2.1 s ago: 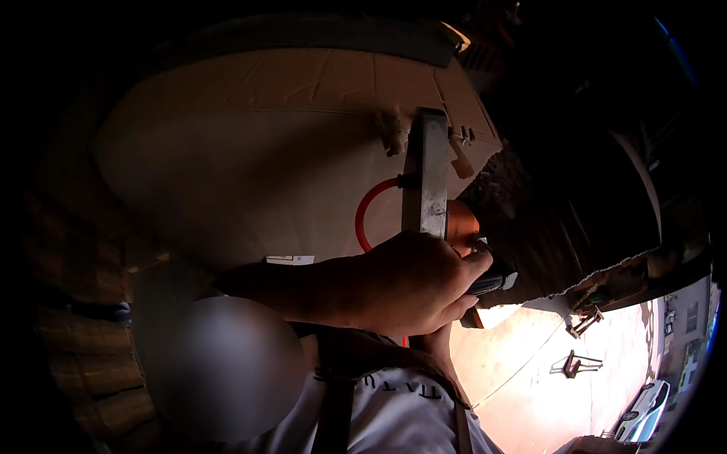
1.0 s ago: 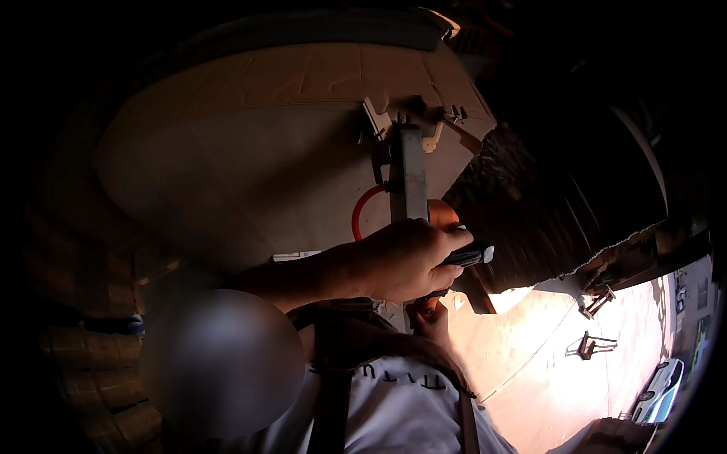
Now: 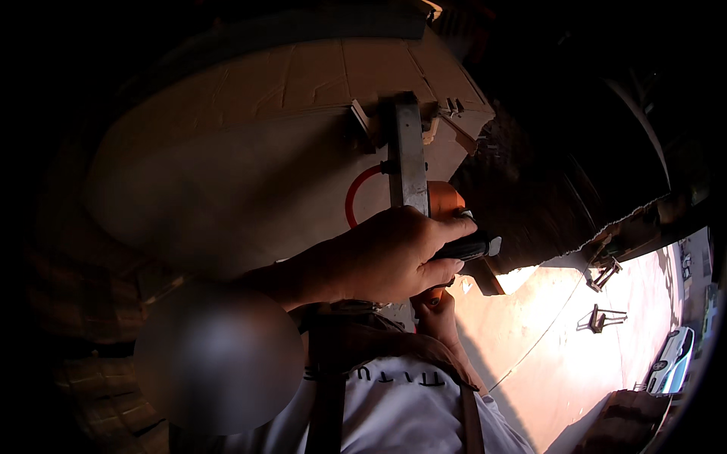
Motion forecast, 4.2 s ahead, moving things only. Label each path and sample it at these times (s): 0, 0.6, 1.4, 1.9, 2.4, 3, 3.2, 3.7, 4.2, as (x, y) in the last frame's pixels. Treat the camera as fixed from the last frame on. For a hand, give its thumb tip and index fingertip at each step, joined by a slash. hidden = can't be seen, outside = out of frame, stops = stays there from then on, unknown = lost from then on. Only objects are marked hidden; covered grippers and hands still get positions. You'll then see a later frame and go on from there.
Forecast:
orange pneumatic cardboard stripping tool: (441, 212) (438, 215) (442, 212) (440, 213) (454, 220) (441, 208) (444, 210) (441, 209) (439, 223)
left hand: (456, 270)/(472, 228) (450, 279)/(469, 235) (467, 256)/(479, 222) (460, 264)/(483, 230) (467, 285)/(498, 244) (454, 259)/(476, 222) (462, 261)/(482, 226) (463, 253)/(477, 222) (456, 272)/(474, 240)
right hand: (413, 298)/(419, 301) (409, 300)/(416, 301) (419, 305)/(428, 306) (414, 318)/(422, 319) (417, 315)/(425, 317) (416, 308)/(425, 310) (418, 306)/(426, 309) (416, 314)/(424, 317) (413, 318)/(420, 320)

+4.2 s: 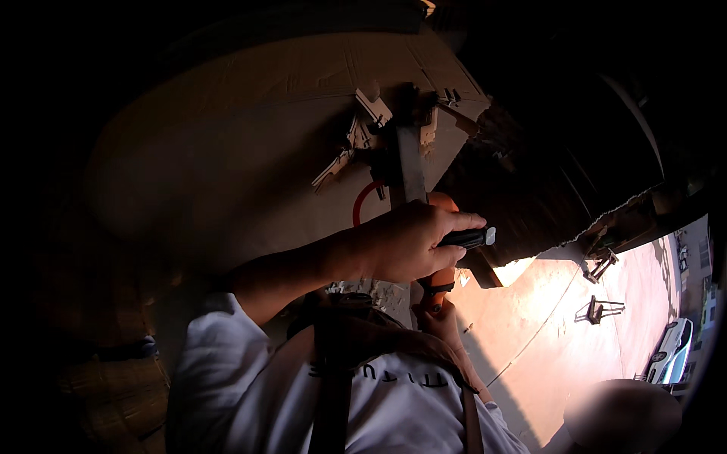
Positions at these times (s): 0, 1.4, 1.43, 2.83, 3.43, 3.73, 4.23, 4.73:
orange pneumatic cardboard stripping tool: (438, 211) (471, 221) (465, 218) (198, 323) (148, 275) (151, 273) (150, 266) (150, 266)
flat brown cardboard offcut: hidden hidden hidden hidden (108, 172) (113, 166) (117, 162) (97, 149)
left hand: (458, 256)/(474, 225) (486, 290)/(508, 249) (483, 288)/(504, 247) (179, 320)/(180, 322) (145, 281)/(145, 279) (147, 277)/(148, 274) (147, 270)/(148, 268) (146, 269)/(148, 268)
right hand: (415, 307)/(422, 310) (432, 296)/(437, 297) (431, 296)/(437, 297) (242, 348)/(251, 337) (106, 154)/(110, 143) (111, 150)/(114, 149) (115, 141)/(121, 145) (99, 120)/(103, 131)

